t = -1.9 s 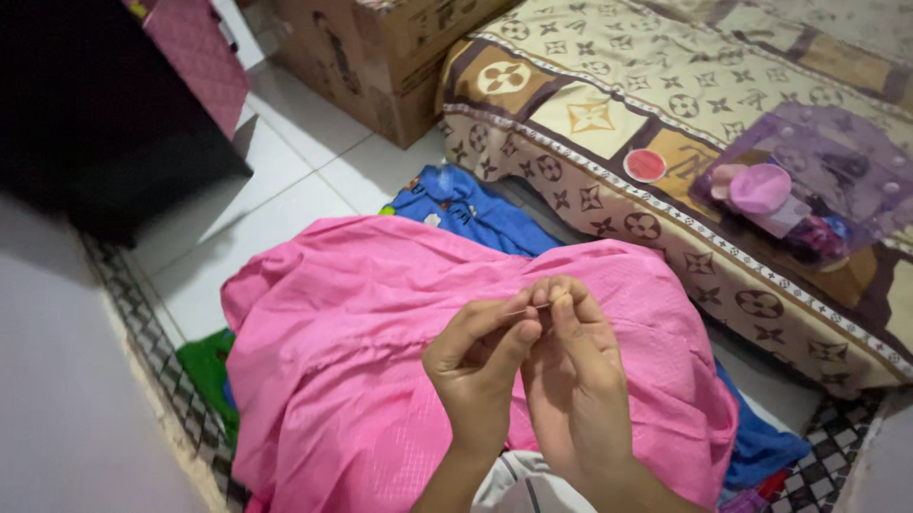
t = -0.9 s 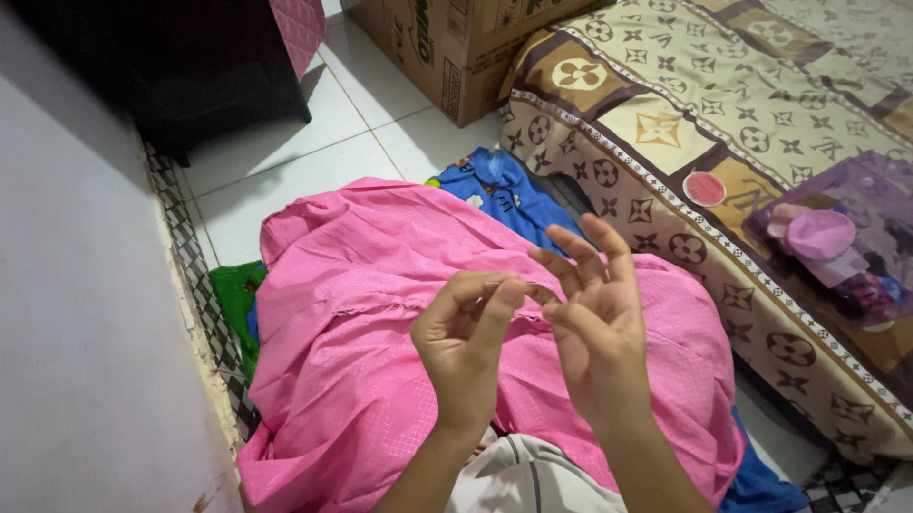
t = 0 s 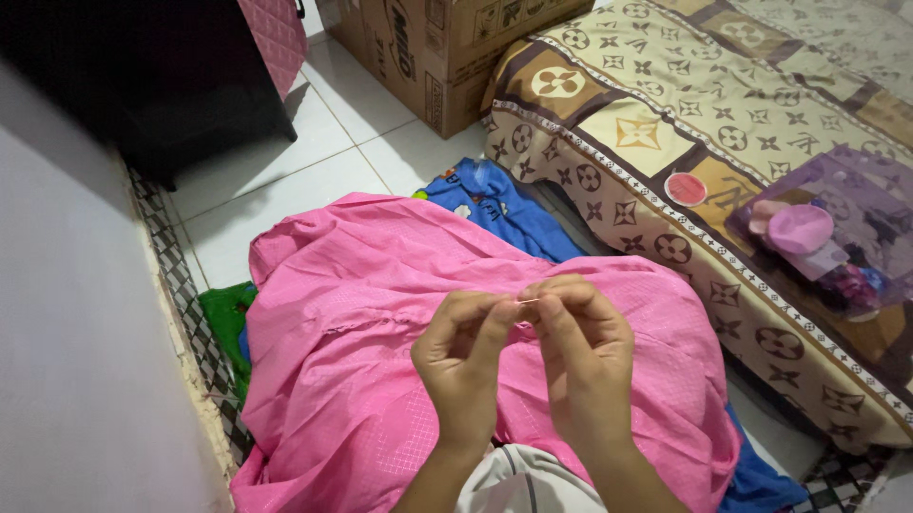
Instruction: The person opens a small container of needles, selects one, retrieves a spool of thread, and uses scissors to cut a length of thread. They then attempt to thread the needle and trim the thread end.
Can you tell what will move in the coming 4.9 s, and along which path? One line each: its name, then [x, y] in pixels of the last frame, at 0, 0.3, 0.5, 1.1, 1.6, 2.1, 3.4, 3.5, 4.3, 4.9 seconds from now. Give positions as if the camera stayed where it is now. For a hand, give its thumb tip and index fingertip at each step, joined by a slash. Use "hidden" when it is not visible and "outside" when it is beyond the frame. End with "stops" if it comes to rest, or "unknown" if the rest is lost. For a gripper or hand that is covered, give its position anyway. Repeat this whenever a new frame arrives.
sewing needle: [528, 301] [551, 297] [566, 294] [584, 289] [589, 291] [685, 308] hidden hidden hidden [589, 332]
black thread spool: hidden hidden hidden hidden hidden hidden hidden hidden outside [631, 312]
left hand: [505, 309]/[503, 305] [462, 295]/[459, 317] [426, 270]/[432, 274] [570, 311]/[571, 286] [583, 306]/[586, 294] [673, 310]/[672, 307] [843, 281]/[840, 281] [826, 275]/[821, 273] [750, 294]/[756, 289] [570, 337]/[579, 327]
right hand: [551, 304]/[541, 302] [585, 292]/[585, 298] [599, 284]/[604, 286] [596, 291]/[597, 293] [607, 298]/[606, 295] [823, 259]/[812, 259] [848, 225]/[858, 225] [852, 225]/[861, 222] outside [651, 312]/[627, 266]

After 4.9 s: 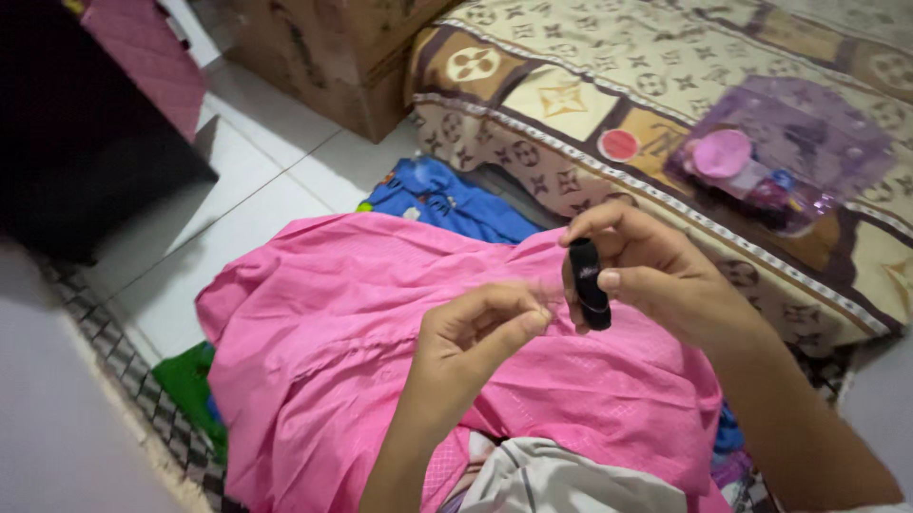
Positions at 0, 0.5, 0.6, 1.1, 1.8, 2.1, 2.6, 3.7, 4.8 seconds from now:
sewing needle: [551, 313] [396, 314] [370, 314] [263, 314] [310, 317] [332, 319] [410, 306] hidden hidden
black thread spool: [588, 284] [550, 284] [542, 294] [540, 305] [607, 258] [533, 278] [395, 296] stops
left hand: [534, 323]/[540, 310] [381, 328]/[392, 317] [394, 328]/[403, 315] [239, 326]/[245, 316] [266, 345]/[272, 335] [307, 335]/[315, 323] [401, 325]/[414, 310] [313, 392]/[307, 396] [455, 328]/[461, 319]
right hand: [604, 281]/[572, 240] [543, 279]/[515, 254] [537, 284]/[508, 263] [552, 249]/[502, 306] [597, 263]/[585, 255] [517, 294]/[508, 270] [444, 306]/[424, 296] [488, 290]/[484, 293] [481, 319]/[475, 318]

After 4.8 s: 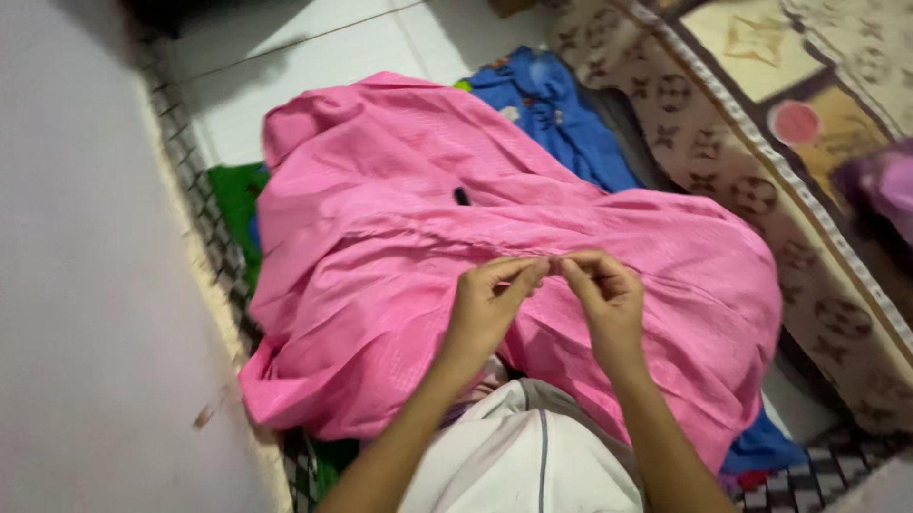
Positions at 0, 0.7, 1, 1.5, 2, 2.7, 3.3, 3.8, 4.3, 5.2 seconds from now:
left hand: [542, 269]/[548, 261] [666, 314]/[671, 305] [706, 359]/[696, 353] [744, 400]/[668, 407] [756, 383]/[732, 371] [912, 325]/outside [803, 283]/[805, 273] [726, 281]/[730, 273] [575, 234]/[577, 234] [493, 310]/[497, 310]
right hand: [569, 270]/[561, 266] [679, 319]/[672, 292] [714, 332]/[697, 313] [737, 381]/[724, 364] [758, 371]/[759, 366] outside outside outside outside [557, 500]/[515, 441]

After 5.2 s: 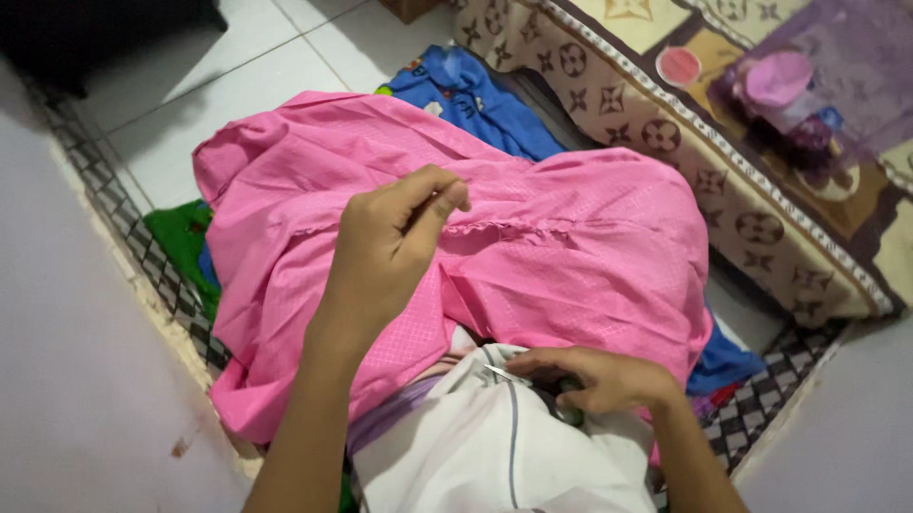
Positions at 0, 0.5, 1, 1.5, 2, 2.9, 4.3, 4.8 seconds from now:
black and green handled scissors: [542, 388] [560, 396] [665, 357] [648, 306] [687, 309] [597, 379] [729, 326] [577, 400]
left hand: [450, 198]/[454, 203] [443, 226]/[443, 221] [499, 297]/[506, 307] [531, 333]/[528, 347] [543, 328]/[543, 309] [582, 341]/[583, 323] [560, 327]/[553, 320] [561, 324]/[552, 316]
right hand: [560, 410]/[509, 367] [568, 411]/[540, 384] [653, 429]/[620, 336] [552, 339]/[591, 295] [578, 318]/[628, 293] [612, 478]/[525, 382] [631, 313]/[680, 313] [621, 485]/[539, 427]

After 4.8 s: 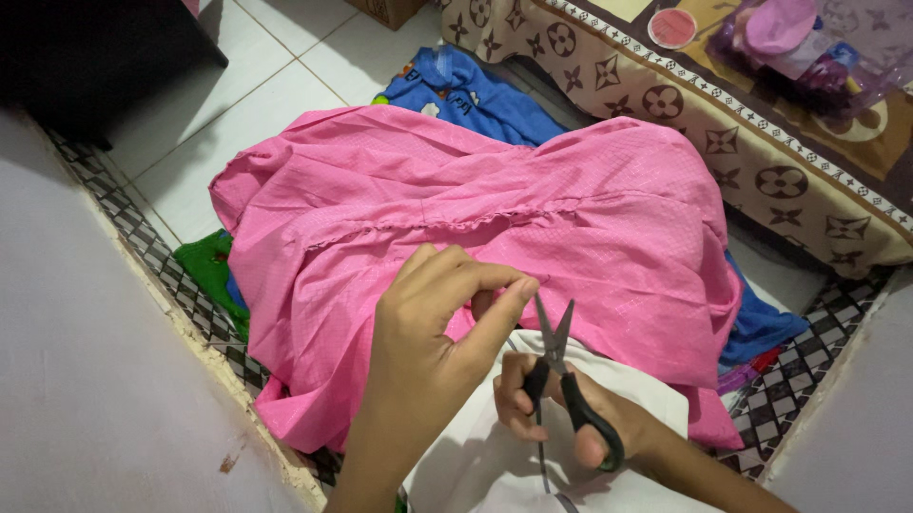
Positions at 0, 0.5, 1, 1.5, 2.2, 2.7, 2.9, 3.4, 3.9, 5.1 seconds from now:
right hand: [605, 448]/[536, 406] [591, 439]/[541, 391] [582, 441]/[550, 395] [569, 430]/[548, 396] [582, 447]/[551, 396] [567, 432]/[549, 395] [564, 427]/[550, 394] [581, 440]/[551, 396] [569, 440]/[551, 392] [581, 439]/[557, 394]

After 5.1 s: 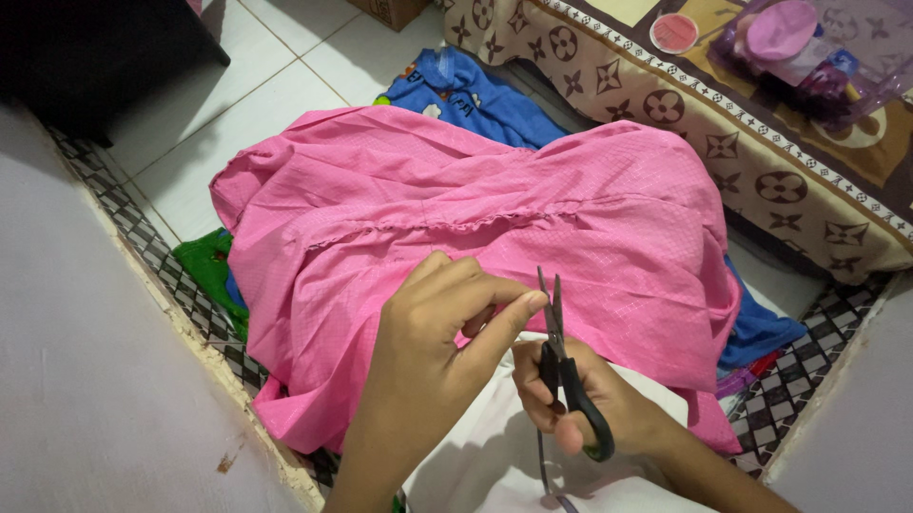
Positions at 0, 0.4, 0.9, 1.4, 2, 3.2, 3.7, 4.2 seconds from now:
black and green handled scissors: [559, 361] [558, 361] [588, 328] [698, 300] [687, 277] [563, 347] [557, 346] [554, 342]
right hand: [583, 441]/[558, 396] [567, 434]/[555, 398] [567, 374]/[565, 365] [563, 316]/[625, 301] [596, 282]/[635, 290] [576, 442]/[538, 371] [565, 428]/[545, 375] [559, 420]/[548, 376]

